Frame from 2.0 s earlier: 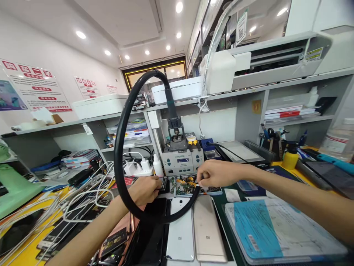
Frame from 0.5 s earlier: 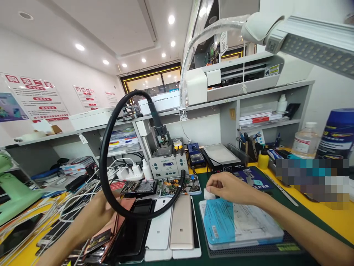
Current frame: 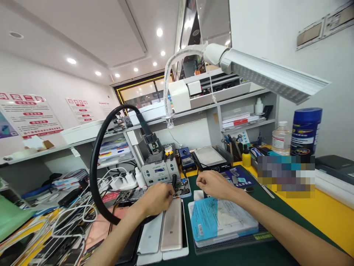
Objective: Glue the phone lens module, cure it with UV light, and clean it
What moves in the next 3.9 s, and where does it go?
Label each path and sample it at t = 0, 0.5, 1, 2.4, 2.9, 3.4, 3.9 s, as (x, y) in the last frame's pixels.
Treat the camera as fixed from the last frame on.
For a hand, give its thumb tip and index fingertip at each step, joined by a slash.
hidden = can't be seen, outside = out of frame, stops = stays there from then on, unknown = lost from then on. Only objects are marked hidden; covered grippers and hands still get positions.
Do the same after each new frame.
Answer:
small dual-lens phone camera module: hidden hidden hidden hidden (194, 180) (196, 185) (196, 193)
left hand: (176, 199)/(173, 196) (181, 194)/(179, 189) (181, 199)/(179, 195) (189, 182)/(186, 181) (196, 178)/(193, 179) (195, 183)/(195, 181) (195, 194)/(197, 185)
right hand: (196, 186)/(197, 183) (198, 183)/(200, 181) (200, 179)/(201, 177) (196, 182)/(197, 183) (193, 182)/(194, 185) (198, 186)/(199, 189) (198, 189)/(201, 196)

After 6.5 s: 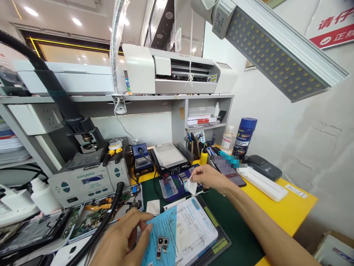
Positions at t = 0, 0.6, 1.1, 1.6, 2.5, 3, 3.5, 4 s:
white cleaning cloth: (191, 185) (177, 188) (157, 200) (160, 197) (156, 205) (151, 208) (149, 212) (143, 217)
left hand: (152, 223)/(156, 221) (150, 197)/(148, 189) (143, 192)/(150, 187) (153, 201)/(150, 195) (144, 201)/(145, 209) (141, 201)/(142, 208) (137, 207)/(137, 214) (134, 210)/(133, 215)
right hand: (187, 178)/(187, 178) (178, 167)/(176, 171) (160, 172)/(161, 176) (164, 172)/(162, 175) (162, 178)/(159, 182) (157, 205)/(153, 196) (156, 204)/(153, 204) (157, 207)/(159, 206)

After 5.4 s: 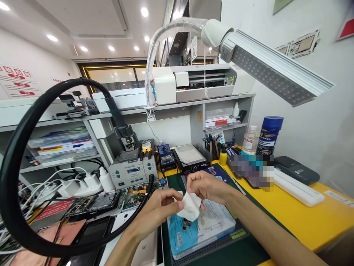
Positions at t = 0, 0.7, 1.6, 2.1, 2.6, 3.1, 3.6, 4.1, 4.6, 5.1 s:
white cleaning cloth: (190, 206) (173, 190) (175, 191) (178, 188) (179, 192) (180, 192) (179, 187) (179, 191) stops
left hand: (186, 203)/(186, 207) (169, 179)/(170, 185) (173, 182)/(169, 188) (173, 184)/(172, 188) (166, 183)/(174, 188) (176, 184)/(175, 194) (180, 188)/(176, 191) (172, 189)/(174, 190) (170, 190)/(173, 193) (175, 189)/(174, 190)
right hand: (188, 192)/(190, 191) (185, 169)/(181, 195) (176, 181)/(175, 191) (179, 186)/(176, 188) (184, 188)/(176, 192) (187, 176)/(177, 182) (177, 187)/(179, 195) (182, 189)/(177, 192) (183, 192)/(178, 197) (187, 191)/(181, 195)

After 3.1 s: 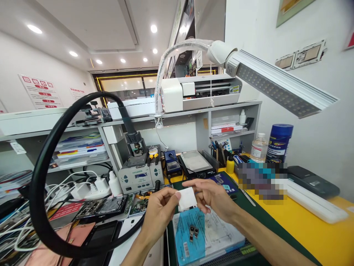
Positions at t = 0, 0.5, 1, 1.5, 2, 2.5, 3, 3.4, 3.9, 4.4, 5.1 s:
left hand: (183, 191)/(182, 201) (186, 195)/(182, 198) (179, 196)/(181, 197) (177, 197)/(180, 199) (182, 195)/(180, 196) (185, 201)/(183, 197) (189, 200)/(184, 195) (189, 199)/(185, 199) (188, 197)/(184, 197) (185, 197)/(187, 194) (184, 194)/(185, 195)
right hand: (194, 183)/(183, 188) (184, 194)/(186, 202) (188, 196)/(184, 199) (190, 199)/(185, 205) (194, 198)/(187, 202) (185, 206)/(190, 214) (191, 211)/(192, 212) (194, 211)/(193, 210) (189, 209)/(187, 207) (186, 204)/(186, 202) (184, 199)/(189, 195)

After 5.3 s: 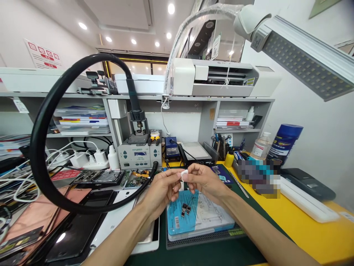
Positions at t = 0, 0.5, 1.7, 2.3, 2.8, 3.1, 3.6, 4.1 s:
white cleaning cloth: (184, 175) (185, 176) (185, 173) (185, 174) (187, 175) (186, 172) (193, 169) (193, 173)
left hand: (182, 173)/(184, 174) (182, 171)/(184, 176) (188, 174)/(187, 185) (186, 174)/(183, 178) (189, 175)/(184, 180) (186, 171)/(182, 177) (185, 190)/(182, 193) (183, 213)/(186, 208)
right hand: (183, 177)/(188, 174) (183, 176)/(181, 172) (184, 171)/(184, 182) (184, 174)/(184, 182) (190, 178)/(183, 178) (189, 172)/(182, 175) (191, 168)/(191, 174) (191, 173)/(191, 180)

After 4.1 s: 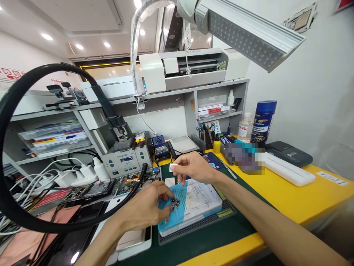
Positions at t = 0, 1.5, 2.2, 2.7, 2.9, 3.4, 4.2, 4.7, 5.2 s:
small dual-lens phone camera module: (175, 203) (171, 188) (171, 189) (172, 189) (171, 188) (171, 187) (171, 187) (171, 187) (169, 185)
white cleaning cloth: (173, 168) (175, 181) (176, 182) (177, 182) (177, 178) (178, 177) (178, 177) (178, 178) (174, 179)
left hand: (170, 208)/(174, 202) (168, 195)/(169, 188) (169, 191)/(169, 193) (170, 192)/(170, 191) (169, 193)/(168, 188) (167, 195)/(167, 186) (168, 193)/(169, 184) (166, 195)/(168, 184) (166, 190)/(168, 186)
right hand: (169, 168)/(173, 174) (170, 183)/(174, 185) (172, 183)/(176, 187) (173, 183)/(179, 186) (170, 183)/(177, 183) (172, 180)/(176, 182) (172, 179)/(176, 183) (171, 180)/(176, 183) (171, 183)/(173, 183)

